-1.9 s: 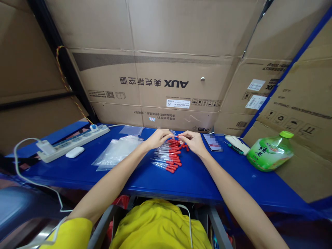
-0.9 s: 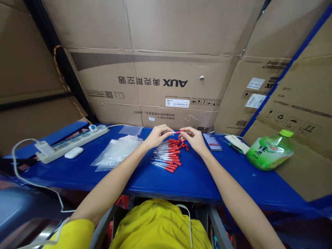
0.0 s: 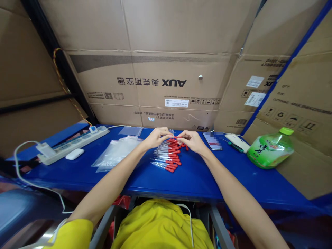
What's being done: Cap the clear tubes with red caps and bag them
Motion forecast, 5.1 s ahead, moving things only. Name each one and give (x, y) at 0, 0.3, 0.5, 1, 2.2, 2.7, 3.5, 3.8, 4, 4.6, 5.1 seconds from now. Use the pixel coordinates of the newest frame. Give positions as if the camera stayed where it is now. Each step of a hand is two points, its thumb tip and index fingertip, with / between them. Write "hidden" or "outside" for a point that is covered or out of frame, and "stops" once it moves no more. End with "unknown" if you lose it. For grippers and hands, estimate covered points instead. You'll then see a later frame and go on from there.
clear tube: (170, 137) (170, 137) (170, 136) (170, 137) (165, 142) (165, 142) (165, 142) (165, 142) (165, 142) hidden hidden
clear tube: hidden hidden hidden hidden hidden hidden hidden hidden (163, 135) (167, 131) (170, 132)
left hand: (173, 137)/(175, 138) (173, 136)/(174, 137) (173, 136)/(175, 138) (174, 136)/(175, 138) (167, 136)/(169, 137) (164, 137)/(166, 136) (160, 139)/(163, 139) (159, 139)/(165, 137) (160, 140)/(164, 140) (166, 133)/(169, 133) (171, 135)/(171, 138)
right hand: (177, 140)/(178, 139) (178, 139)/(178, 138) (178, 138)/(179, 138) (178, 138)/(178, 138) (183, 140)/(182, 139) (187, 140)/(187, 137) (182, 147)/(185, 141) (183, 146)/(185, 143) (183, 146)/(184, 142) (184, 143)/(183, 141) (185, 142)/(184, 140)

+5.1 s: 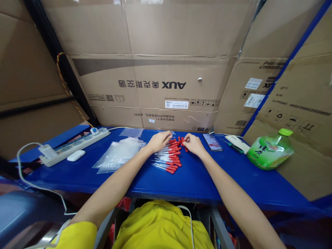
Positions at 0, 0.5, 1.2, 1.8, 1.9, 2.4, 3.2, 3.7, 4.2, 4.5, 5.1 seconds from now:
red cap: (183, 140) (183, 140) (183, 140) (177, 134) (178, 133) (178, 134) (178, 134) (178, 136) (181, 133) (180, 133) (179, 135)
left hand: (172, 136)/(171, 139) (172, 137)/(172, 139) (172, 138)/(172, 140) (175, 134)/(176, 139) stops
right hand: (185, 143)/(184, 142) (185, 142)/(181, 141) (184, 143)/(180, 141) (177, 137)/(177, 135) (178, 136)/(177, 134) (178, 137)/(177, 135) (178, 136)/(178, 135) (178, 138)/(176, 137) (179, 136)/(178, 133) (179, 136)/(178, 134) (178, 136)/(179, 136)

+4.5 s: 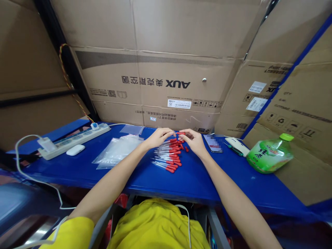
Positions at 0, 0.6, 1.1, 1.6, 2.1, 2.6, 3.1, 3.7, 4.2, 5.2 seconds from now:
left hand: (174, 133)/(176, 137) (175, 135)/(177, 138) (175, 136)/(177, 138) (175, 134)/(176, 134) (176, 134)/(177, 135) (175, 133)/(175, 133) (163, 118)/(173, 126) (160, 122)/(161, 128) (160, 123)/(162, 130) (161, 124)/(164, 131)

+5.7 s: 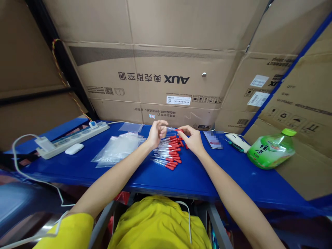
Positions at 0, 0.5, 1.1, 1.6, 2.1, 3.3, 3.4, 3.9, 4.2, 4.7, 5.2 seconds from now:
red cap: (179, 130) (173, 138) (173, 137) (173, 137) (173, 137) hidden hidden hidden hidden hidden hidden
clear tube: (172, 129) (166, 140) (165, 139) (165, 139) (165, 139) hidden hidden hidden hidden hidden hidden
red cap: hidden (193, 139) (194, 137) (194, 138) (189, 139) (178, 130) (179, 130) (179, 132) (178, 134) (180, 131) (181, 131)
clear tube: hidden hidden hidden (162, 130) (164, 128) (174, 129) (175, 130) (175, 132) (175, 134) (174, 129) (175, 128)
left hand: (162, 121)/(167, 125) (167, 135)/(170, 136) (160, 137)/(162, 138) (160, 135)/(163, 135) (163, 132)/(165, 132) (176, 130)/(175, 136) (177, 131)/(175, 137) (177, 133)/(176, 139) (176, 135)/(175, 140) (173, 126)/(174, 129) (161, 115)/(165, 127)
right hand: (178, 132)/(178, 131) (172, 140)/(170, 139) (193, 138)/(191, 135) (191, 139)/(194, 137) (187, 142)/(188, 138) (179, 132)/(179, 131) (179, 131)/(180, 131) (179, 133)/(179, 133) (178, 135)/(178, 135) (179, 132)/(179, 132) (178, 132)/(178, 131)

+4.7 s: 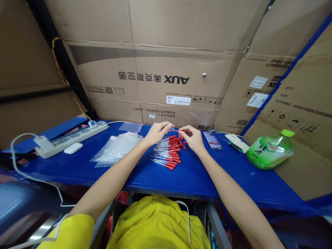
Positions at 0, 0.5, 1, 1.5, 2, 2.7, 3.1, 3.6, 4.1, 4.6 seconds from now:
red cap: (180, 131) (181, 131) (174, 133) (174, 135) (174, 132) (173, 132) (174, 133) stops
left hand: (173, 126)/(174, 129) (161, 115)/(165, 127) (156, 118)/(157, 126) (157, 120)/(157, 128) (155, 118)/(157, 126) (155, 119)/(157, 126) (157, 119)/(158, 127) stops
right hand: (179, 132)/(179, 132) (178, 132)/(178, 132) (174, 134)/(173, 138) (173, 135)/(172, 139) (173, 134)/(172, 136) (173, 134)/(171, 137) (173, 134)/(171, 138) stops

